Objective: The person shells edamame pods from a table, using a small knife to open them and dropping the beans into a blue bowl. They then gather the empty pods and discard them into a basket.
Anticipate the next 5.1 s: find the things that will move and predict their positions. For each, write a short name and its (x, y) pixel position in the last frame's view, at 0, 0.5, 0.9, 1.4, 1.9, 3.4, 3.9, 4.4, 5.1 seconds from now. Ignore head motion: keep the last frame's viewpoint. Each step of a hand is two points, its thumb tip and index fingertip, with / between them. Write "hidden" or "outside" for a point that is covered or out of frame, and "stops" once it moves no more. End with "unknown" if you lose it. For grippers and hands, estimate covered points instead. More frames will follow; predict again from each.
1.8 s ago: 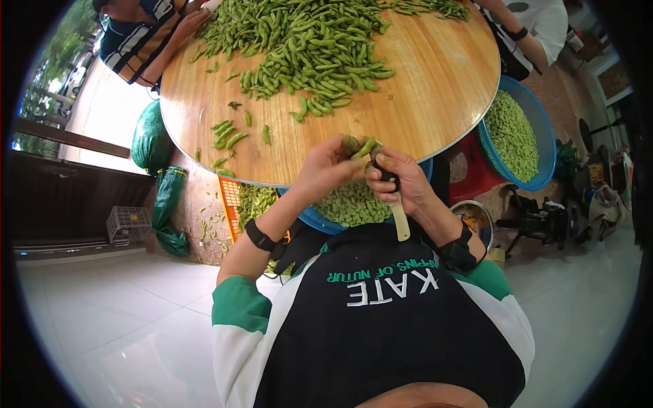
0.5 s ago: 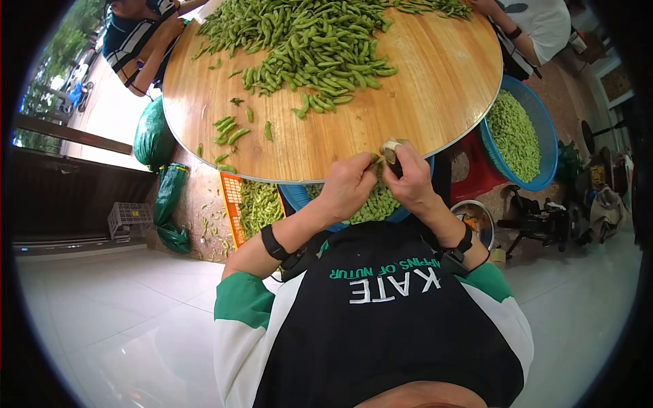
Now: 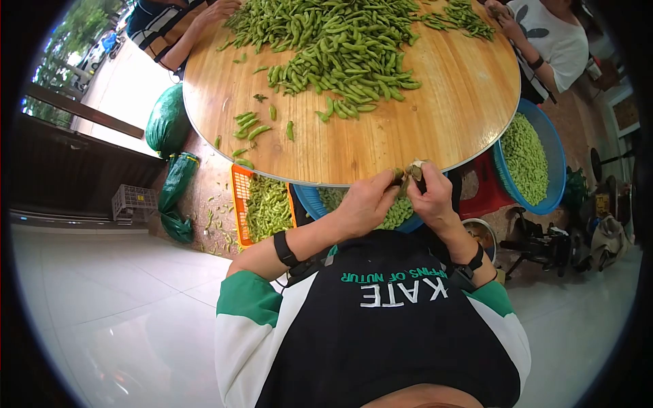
small knife with cream handle: (419, 182) (400, 179) (407, 178) (406, 205) (410, 203) (408, 191) (415, 203) (408, 204) (405, 200)
long green edamame pod: (402, 175) (328, 144) (277, 124) stops
green edamame pod: (330, 107) (330, 107) (330, 106) (386, 150) (389, 153) hidden hidden hidden hidden
wide green edamame pod: hidden hidden hidden hidden hidden hidden (353, 123) (386, 155) (384, 152)
left hand: (392, 190)/(393, 185) (302, 138)/(304, 130) (323, 120)/(324, 115) (379, 154)/(384, 154) (380, 157)/(381, 156) (321, 111)/(331, 101) (361, 132)/(364, 130) (377, 156)/(382, 162) (377, 154)/(383, 150)
right hand: (412, 180)/(415, 172) (386, 186)/(390, 176) (393, 180)/(387, 171) (396, 168)/(382, 151) (396, 172)/(385, 157) (394, 198)/(394, 176) (401, 173)/(390, 163) (399, 170)/(383, 157) (394, 169)/(381, 151)

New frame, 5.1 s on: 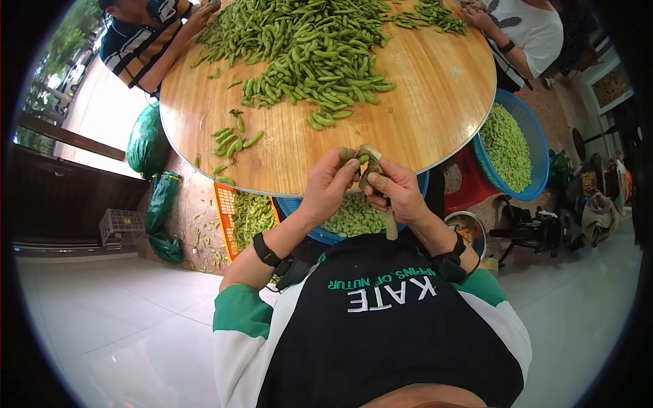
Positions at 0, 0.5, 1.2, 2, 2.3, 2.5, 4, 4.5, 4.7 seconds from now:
small knife with cream handle: (387, 205) (392, 217) (386, 218) (393, 187) (399, 187) (399, 187) (382, 201) (388, 202) (387, 204)
wide green edamame pod: (362, 159) (364, 170) (364, 162) (374, 177) (380, 173) (374, 173) (267, 147) stops
few green edamame pods: hidden hidden hidden hidden hidden hidden (346, 149) (356, 157) (355, 159)
left hand: (354, 161)/(361, 157) (353, 158)/(365, 164) (361, 170)/(357, 170) (368, 175)/(376, 175) (374, 176)/(379, 171) (368, 180)/(371, 176) (344, 151)/(340, 147) (355, 154)/(356, 152) (357, 156)/(358, 153)
right hand: (373, 175)/(359, 158) (382, 178)/(367, 170) (378, 176)/(364, 162) (383, 190)/(377, 168) (387, 189)/(383, 169) (383, 187)/(385, 168) (366, 167)/(355, 162) (373, 167)/(358, 156) (370, 169)/(359, 151)

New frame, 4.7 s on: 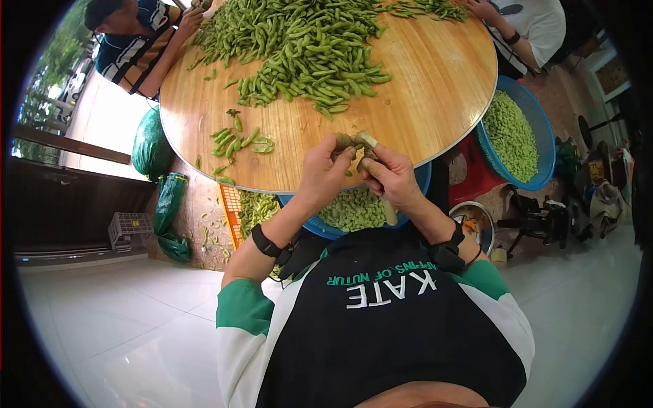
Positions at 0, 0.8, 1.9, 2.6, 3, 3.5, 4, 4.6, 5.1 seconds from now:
small knife with cream handle: (385, 198) (396, 201) (394, 211) (390, 215) (390, 214) (392, 211) (392, 211) (380, 176) (363, 169)
few green edamame pods: (351, 153) (355, 154) (354, 164) (347, 170) (345, 165) (345, 166) (343, 163) (343, 150) (310, 146)
left hand: (352, 150)/(353, 148) (351, 150)/(357, 139) (361, 172)/(358, 171) (353, 177)/(357, 172) (352, 175)/(350, 169) (355, 175)/(353, 170) (349, 169)/(352, 165) (345, 169)/(349, 162) (317, 163)/(326, 149)
right hand: (366, 163)/(355, 145) (382, 160)/(372, 142) (372, 178)/(357, 173) (367, 184)/(349, 168) (368, 181)/(353, 177) (375, 182)/(356, 173) (376, 180)/(355, 168) (363, 177)/(359, 161) (353, 173)/(352, 159)

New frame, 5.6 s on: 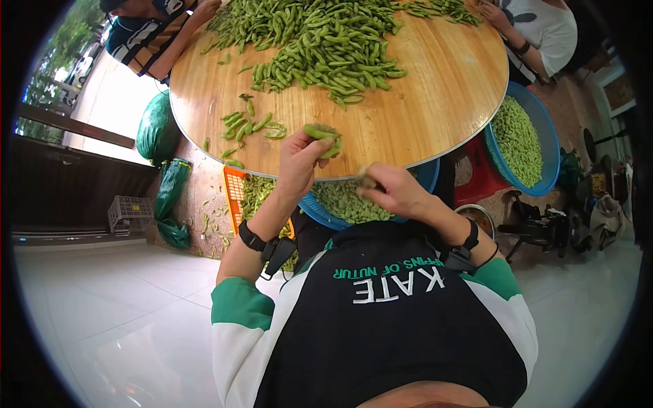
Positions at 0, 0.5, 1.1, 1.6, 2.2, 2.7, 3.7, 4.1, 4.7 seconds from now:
small knife with cream handle: (375, 186) (401, 199) (401, 202) (399, 204) (402, 207) (399, 208) (404, 167) (426, 179) (397, 185)
few green edamame pods: (324, 138) (353, 144) (360, 157) (361, 157) (375, 149) (374, 140) (379, 162) (393, 176) hidden
left hand: (328, 139)/(332, 133) (359, 158)/(354, 159) (358, 173)/(362, 167) (357, 172)/(357, 167) (363, 160)/(364, 155) (368, 150)/(365, 151) (367, 168)/(374, 167) (374, 182)/(392, 173) (296, 126)/(304, 115)
right hand: (366, 194)/(364, 185) (378, 162)/(364, 148) (377, 168)/(360, 166) (376, 168)/(358, 158) (394, 158)/(377, 151) (391, 153)/(374, 141) (391, 166)/(394, 156) (411, 160)/(413, 152) (384, 191)/(381, 188)

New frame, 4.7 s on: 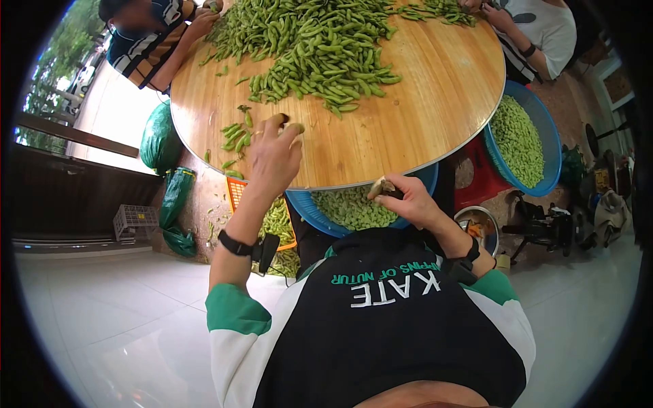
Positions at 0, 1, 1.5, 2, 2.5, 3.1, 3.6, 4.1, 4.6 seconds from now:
small knife with cream handle: (392, 193) (388, 197) (392, 201) (393, 205) (397, 193) (399, 179) (388, 201) (397, 200) (392, 183)
green edamame pod: hidden (361, 141) (365, 147) (368, 147) (370, 143) (342, 146) hidden hidden hidden
green edamame pod: hidden hidden hidden hidden hidden hidden hidden (324, 96) (350, 115)
left hand: (290, 138)/(298, 127) (355, 152)/(354, 147) (357, 157)/(353, 159) (362, 156)/(357, 151) (364, 152)/(364, 157) (338, 158)/(342, 150) (330, 129)/(333, 122) (328, 107)/(328, 99) (353, 123)/(355, 125)
right hand: (379, 199)/(376, 196) (372, 157)/(362, 156) (375, 160)/(361, 153) (382, 155)/(366, 143) (381, 157)/(374, 144) (387, 182)/(390, 176) (372, 208)/(376, 199) (381, 179)/(370, 172) (381, 141)/(370, 130)

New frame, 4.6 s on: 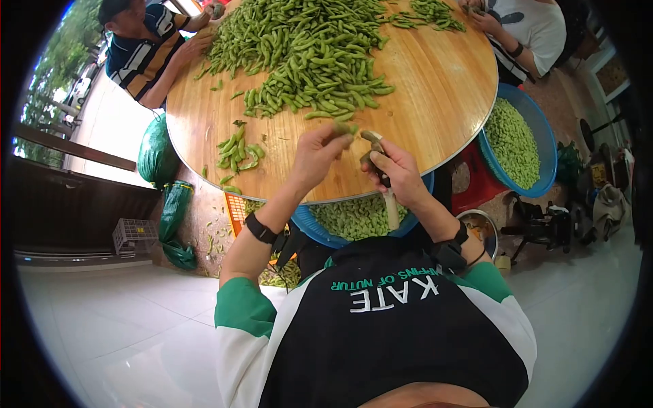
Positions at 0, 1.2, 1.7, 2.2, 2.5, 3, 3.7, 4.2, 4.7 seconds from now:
small knife with cream handle: (388, 195) (391, 214) (394, 183) (382, 193) (383, 207) (387, 205) (394, 208) stops
green edamame pod: (345, 129) (367, 154) (374, 170) (366, 200) (277, 145) hidden hidden hidden hidden
short green edamame pod: hidden (332, 134) (332, 134) (332, 134) (332, 134) (332, 134) (334, 130) (364, 165) (366, 167)
bunch of empty edamame pods: (237, 152) (237, 152) (237, 152) (237, 152) (237, 152) (204, 169) hidden hidden hidden
left hand: (348, 137)/(349, 139) (357, 165)/(355, 161) (363, 179)/(360, 183) (354, 210)/(350, 209) (276, 154)/(270, 143) (234, 133)/(230, 129) (327, 136)/(326, 131) (354, 168)/(359, 170) (354, 165)/(363, 163)
right hand: (376, 154)/(365, 143) (378, 162)/(363, 151) (380, 179)/(381, 159) (378, 194)/(377, 183) (376, 211)/(375, 203) (373, 207)/(375, 199) (385, 169)/(372, 161) (382, 172)/(364, 160) (381, 177)/(366, 164)

